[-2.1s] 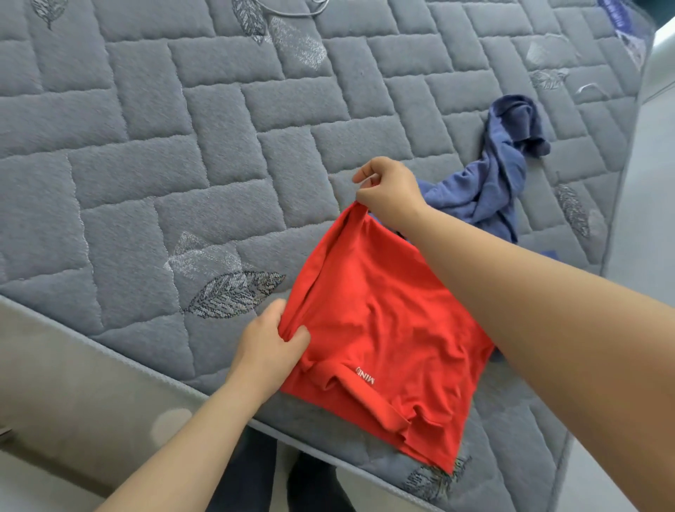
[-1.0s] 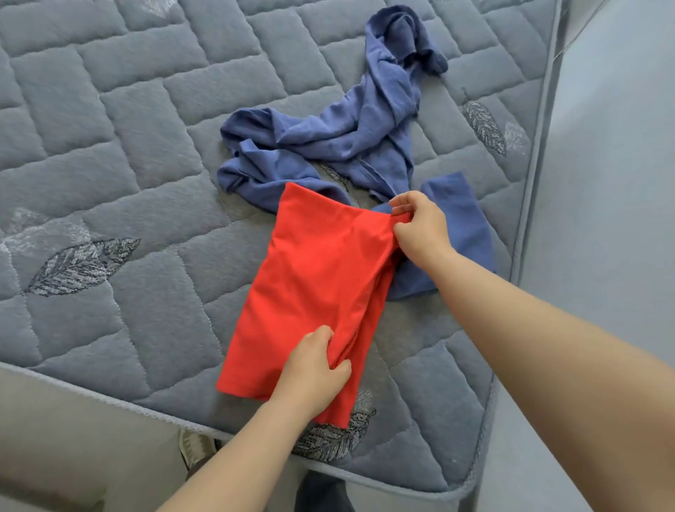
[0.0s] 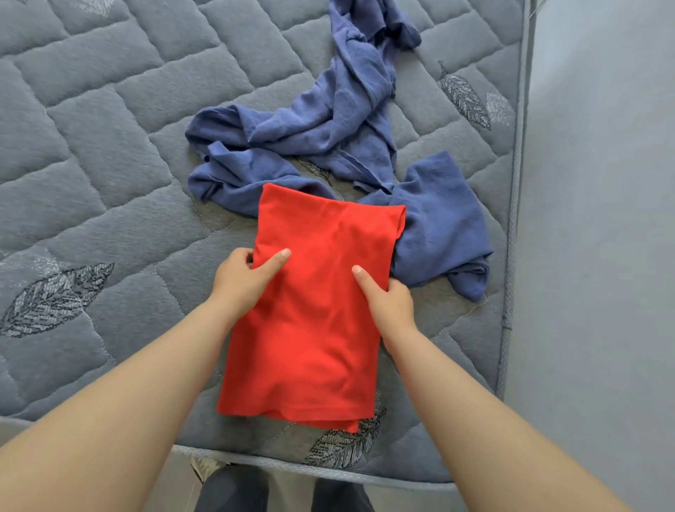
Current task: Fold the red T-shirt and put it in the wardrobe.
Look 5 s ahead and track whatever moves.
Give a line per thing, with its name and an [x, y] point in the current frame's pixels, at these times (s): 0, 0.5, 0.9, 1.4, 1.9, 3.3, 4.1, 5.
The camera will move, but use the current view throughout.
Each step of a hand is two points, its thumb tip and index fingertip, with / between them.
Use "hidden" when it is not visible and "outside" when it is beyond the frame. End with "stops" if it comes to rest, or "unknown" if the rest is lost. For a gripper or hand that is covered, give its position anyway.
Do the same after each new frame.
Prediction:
red T-shirt: [314, 308] [299, 304] [264, 239] hidden hidden hidden hidden hidden
left hand: [286, 248]/[267, 265] [257, 247]/[259, 242] [120, 114]/[126, 115] unknown
right hand: [354, 267]/[360, 276] [349, 255]/[355, 256] [388, 127]/[401, 144] unknown

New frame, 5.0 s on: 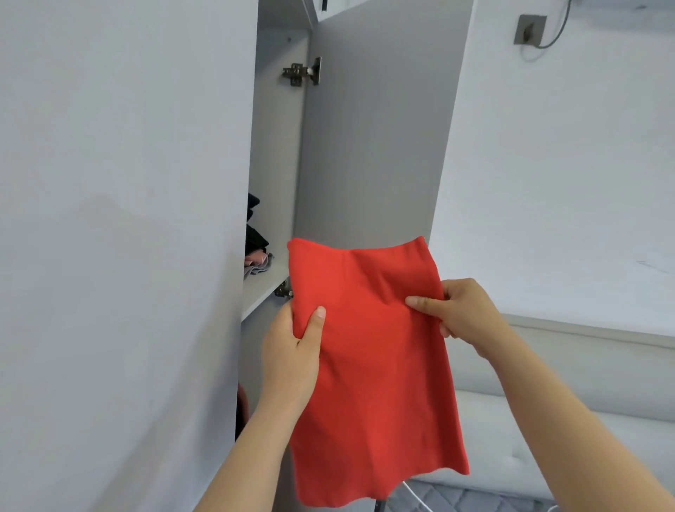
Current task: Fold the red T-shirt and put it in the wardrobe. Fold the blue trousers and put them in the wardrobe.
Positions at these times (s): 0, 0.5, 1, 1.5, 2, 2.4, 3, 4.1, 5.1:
red T-shirt: [374, 369] [343, 304] [326, 263] [284, 212] [252, 167] [210, 137] [203, 160] [222, 154] [222, 154]
left hand: [322, 305]/[325, 302] [306, 263]/[308, 257] [295, 224]/[296, 219] [257, 173]/[253, 171] [227, 104]/[224, 107] [183, 64]/[178, 70] [189, 132]/[175, 123] [255, 168]/[251, 154] [329, 235]/[328, 216]
right hand: [406, 298]/[424, 312] [371, 255]/[373, 267] [351, 214]/[350, 229] [300, 163]/[298, 175] [268, 107]/[278, 128] [228, 70]/[240, 94] [190, 133]/[202, 143] [273, 167]/[270, 158] [355, 240]/[350, 224]

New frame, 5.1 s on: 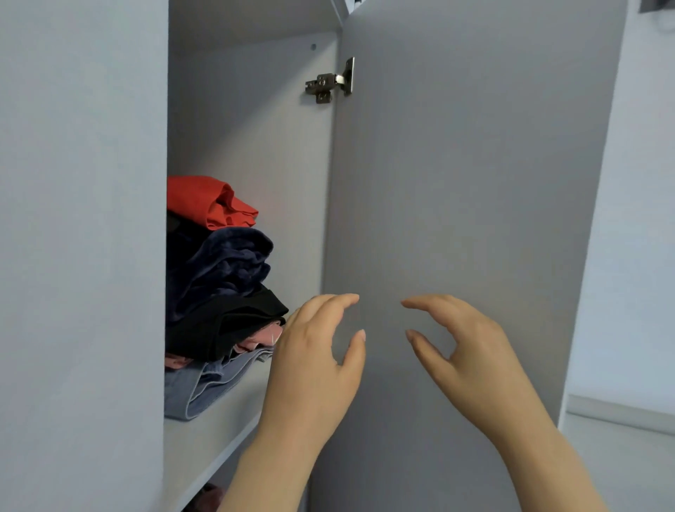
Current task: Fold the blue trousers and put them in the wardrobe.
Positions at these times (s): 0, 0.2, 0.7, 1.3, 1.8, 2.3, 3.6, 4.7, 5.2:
left hand: [360, 329]/[359, 293] [392, 344]/[393, 306] outside unknown
right hand: [411, 335]/[400, 305] [456, 361]/[442, 325] outside unknown

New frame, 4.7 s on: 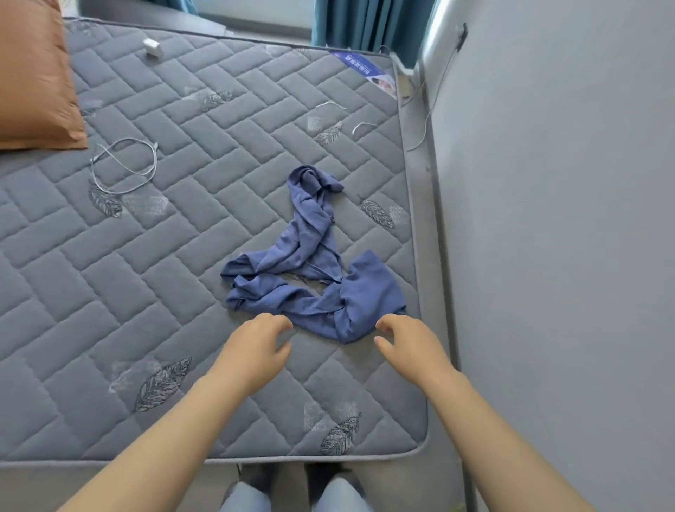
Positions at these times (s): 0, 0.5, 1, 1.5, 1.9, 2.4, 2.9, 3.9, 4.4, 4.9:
blue trousers: [332, 303] [332, 303] [332, 304] [336, 325] [336, 331] [314, 354] [327, 359] [333, 321] [352, 169] outside
left hand: [288, 337]/[291, 320] [293, 351]/[291, 334] [305, 346]/[305, 334] [328, 346]/[324, 324] [326, 337]/[319, 336] [288, 370]/[280, 372] [330, 343]/[330, 320] [301, 270]/[306, 263] [273, 18]/[271, 13] unknown
right hand: [379, 334]/[377, 323] [357, 324]/[366, 324] [360, 322]/[362, 328] [377, 364]/[378, 366] [373, 328]/[377, 323] [373, 390]/[370, 393] [365, 354]/[368, 345] [392, 303]/[404, 314] [546, 81]/[574, 111] unknown

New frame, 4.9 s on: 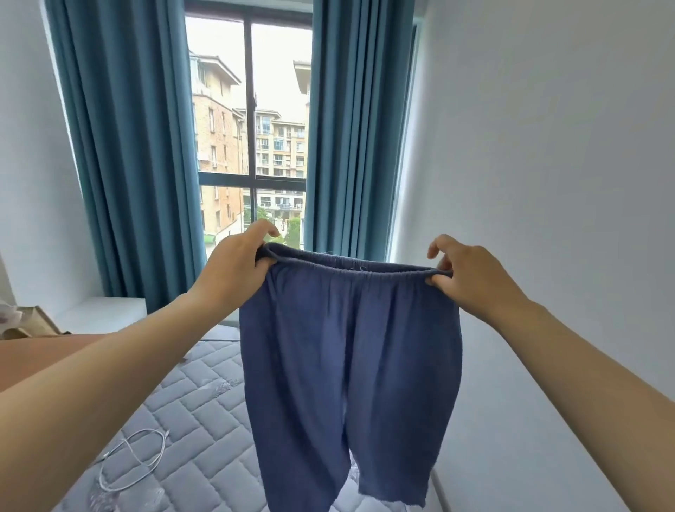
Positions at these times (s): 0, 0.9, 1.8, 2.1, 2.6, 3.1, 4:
blue trousers: [348, 364] [330, 355] [336, 350] [343, 359] [330, 361] [322, 373] [316, 349]
left hand: [267, 253]/[273, 242] [255, 228]/[258, 238] [311, 242]/[322, 254] [325, 245]/[338, 262] [310, 248]/[327, 254] [295, 254]/[294, 276] [286, 222]/[301, 230]
right hand: [431, 275]/[429, 263] [398, 255]/[391, 256] [345, 241]/[336, 251] [331, 245]/[332, 262] [325, 245]/[330, 265] [355, 278]/[392, 285] [347, 280]/[346, 268]

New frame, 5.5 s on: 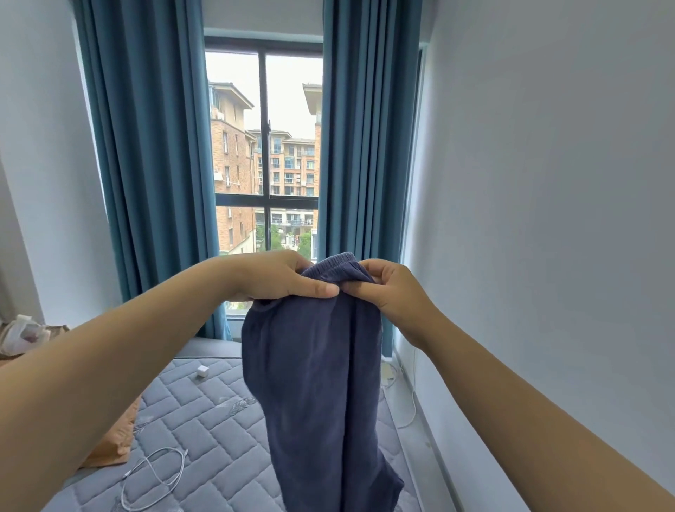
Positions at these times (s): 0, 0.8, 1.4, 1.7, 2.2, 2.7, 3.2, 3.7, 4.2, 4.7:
blue trousers: [322, 385] [316, 400] [306, 418] [327, 439] [457, 477] outside outside outside outside outside
left hand: [338, 289]/[324, 301] [340, 261]/[331, 270] [323, 274]/[311, 281] [338, 302]/[327, 310] [416, 390]/[407, 391] outside outside outside outside outside
right hand: [341, 285]/[338, 275] [378, 404]/[374, 415] [366, 427]/[361, 434] [432, 429]/[431, 425] [573, 440]/[563, 433] outside outside outside outside outside

